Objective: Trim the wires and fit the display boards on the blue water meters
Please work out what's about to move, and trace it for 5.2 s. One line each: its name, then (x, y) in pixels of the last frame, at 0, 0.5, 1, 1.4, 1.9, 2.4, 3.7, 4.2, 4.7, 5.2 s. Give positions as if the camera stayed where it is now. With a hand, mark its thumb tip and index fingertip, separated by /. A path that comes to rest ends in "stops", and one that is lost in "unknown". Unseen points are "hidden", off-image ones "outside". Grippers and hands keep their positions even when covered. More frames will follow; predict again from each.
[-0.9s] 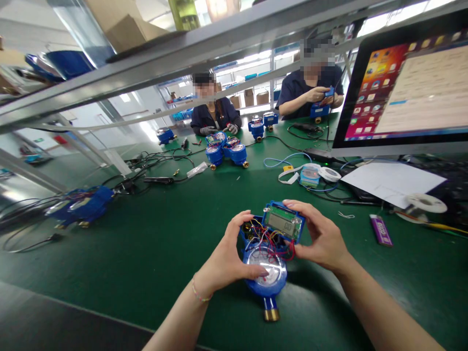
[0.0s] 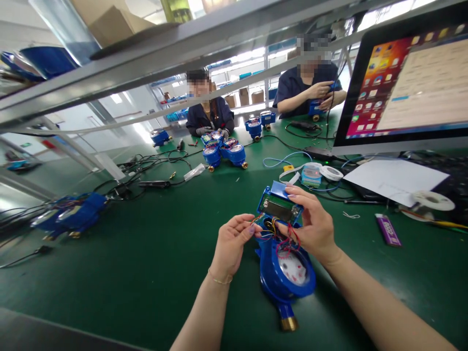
blue water meter body: (285, 265) (277, 271) (278, 271) (269, 275) (268, 276) (268, 277) (268, 277) (269, 276) (274, 276) (274, 276)
green LCD display board in blue frame: (279, 207) (269, 215) (268, 212) (265, 214) (264, 220) stops
left hand: (256, 226)/(251, 218) (256, 227)/(254, 234) (249, 221)/(254, 239) (251, 223)/(253, 230) (247, 228)/(248, 232) (249, 229)/(241, 234) (251, 233)/(248, 229) (259, 244)/(249, 240) (255, 234)/(258, 238) (255, 236)/(254, 249)
right hand: (275, 223)/(290, 198) (268, 233)/(276, 200) (268, 233)/(274, 200) (262, 231)/(272, 200) (263, 235)/(272, 209) (265, 235)/(271, 210) (262, 235)/(270, 206) (262, 239)/(268, 204) (265, 237)/(272, 201) (264, 242)/(270, 205)

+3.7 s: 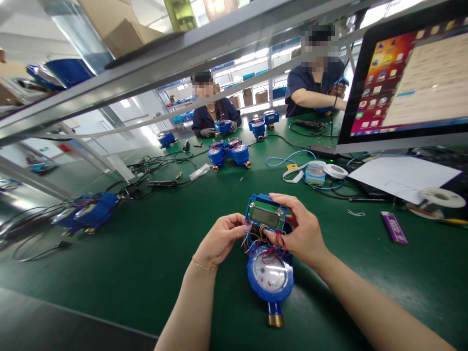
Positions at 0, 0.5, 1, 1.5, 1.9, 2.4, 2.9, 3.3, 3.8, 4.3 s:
blue water meter body: (270, 269) (271, 269) (276, 268) (276, 268) (275, 269) (274, 268) (271, 269) (262, 267) (262, 268) (281, 262)
green LCD display board in blue frame: (265, 214) (265, 214) (268, 212) (268, 214) (262, 220) (264, 221) (257, 228) (250, 225) (251, 224) (267, 212)
left hand: (254, 228)/(251, 225) (262, 238)/(253, 235) (258, 229)/(261, 233) (258, 231)/(257, 244) (252, 233)/(259, 247) (253, 228)/(258, 228) (260, 228)/(260, 220) (248, 222)/(250, 227) (248, 223)/(252, 228) (251, 229)/(245, 235)
right hand: (264, 230)/(272, 202) (265, 234)/(271, 201) (267, 231)/(274, 198) (266, 236)/(272, 201) (262, 239)/(267, 207) (265, 240)/(267, 208) (258, 249)/(252, 216) (284, 251)/(258, 207) (254, 240)/(247, 209) (274, 222)/(263, 193)

